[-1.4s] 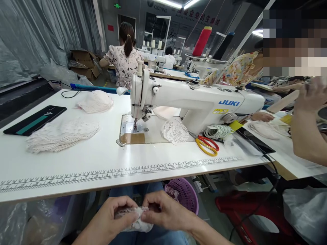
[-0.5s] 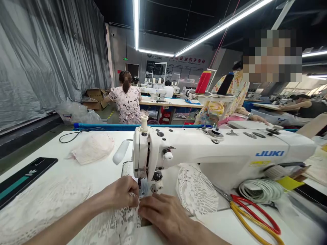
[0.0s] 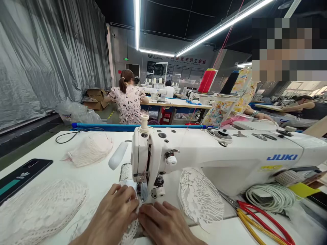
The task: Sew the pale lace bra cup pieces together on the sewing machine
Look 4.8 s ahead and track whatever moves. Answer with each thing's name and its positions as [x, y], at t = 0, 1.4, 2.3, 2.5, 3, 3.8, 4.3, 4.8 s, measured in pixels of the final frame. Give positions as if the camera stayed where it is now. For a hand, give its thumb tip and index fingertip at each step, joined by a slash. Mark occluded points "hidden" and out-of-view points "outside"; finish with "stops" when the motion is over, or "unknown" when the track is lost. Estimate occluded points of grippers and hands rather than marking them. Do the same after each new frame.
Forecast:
pale lace bra cup piece: [123, 228] [125, 194] [113, 190] [113, 189] [114, 188] [120, 179] outside hidden
right hand: [142, 224]/[140, 219] [141, 227]/[143, 216] [143, 241]/[143, 216] [142, 241]/[142, 214] [147, 239]/[142, 213] [142, 237]/[143, 210] outside/[141, 228] unknown

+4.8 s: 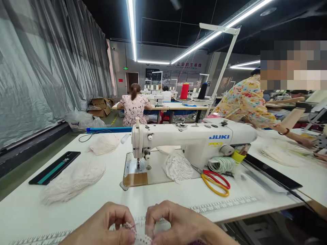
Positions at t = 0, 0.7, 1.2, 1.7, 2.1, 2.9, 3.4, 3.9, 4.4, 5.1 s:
pale lace bra cup piece: [138, 238] outside outside [140, 221] [153, 183] [148, 174] [151, 170] [147, 164] stops
left hand: [136, 232]/[129, 233] outside outside [132, 220]/[125, 214] [140, 182]/[141, 189] [139, 176]/[141, 174] [138, 169]/[141, 167] [137, 171]/[141, 171] [132, 169]/[138, 172] [135, 172]/[140, 172]
right hand: outside outside outside [153, 216]/[156, 212] [152, 179]/[152, 183] [147, 175]/[145, 166] [148, 164]/[150, 166] [145, 183]/[142, 176] [144, 173]/[145, 175] [144, 175]/[147, 177]

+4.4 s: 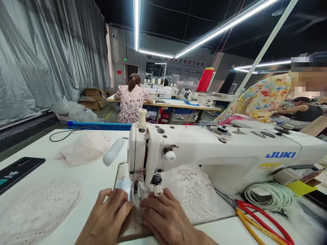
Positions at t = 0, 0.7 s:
left hand: [121, 206]/[132, 208] [128, 210]/[137, 207]

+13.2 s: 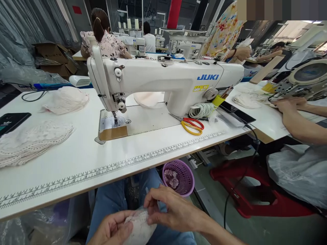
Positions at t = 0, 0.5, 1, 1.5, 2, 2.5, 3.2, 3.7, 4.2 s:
pale lace bra cup piece: [139, 227] [134, 231] [132, 238] [123, 236] outside outside [122, 239] [123, 244] outside
right hand: [149, 227]/[146, 211] outside/[132, 215] [136, 233]/[138, 230] [136, 240]/[141, 228] outside outside/[134, 220] [137, 241]/[145, 225] [133, 228]/[139, 223] outside/[125, 230]

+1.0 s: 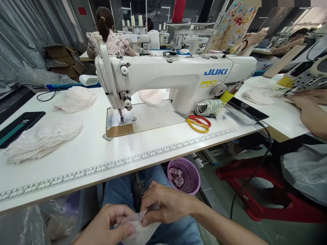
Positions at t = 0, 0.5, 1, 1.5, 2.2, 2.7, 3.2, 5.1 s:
pale lace bra cup piece: [139, 229] [130, 227] [131, 242] [127, 236] [129, 229] [131, 234] [128, 236] [128, 224]
left hand: [138, 229]/[138, 230] [122, 222]/[122, 233] unknown
right hand: [143, 225]/[144, 222] [143, 231]/[147, 220] [145, 244]/[144, 240] [153, 241]/[141, 212] [143, 231]/[151, 218] [139, 220]/[145, 216] outside/[133, 221] [143, 217]/[137, 215]

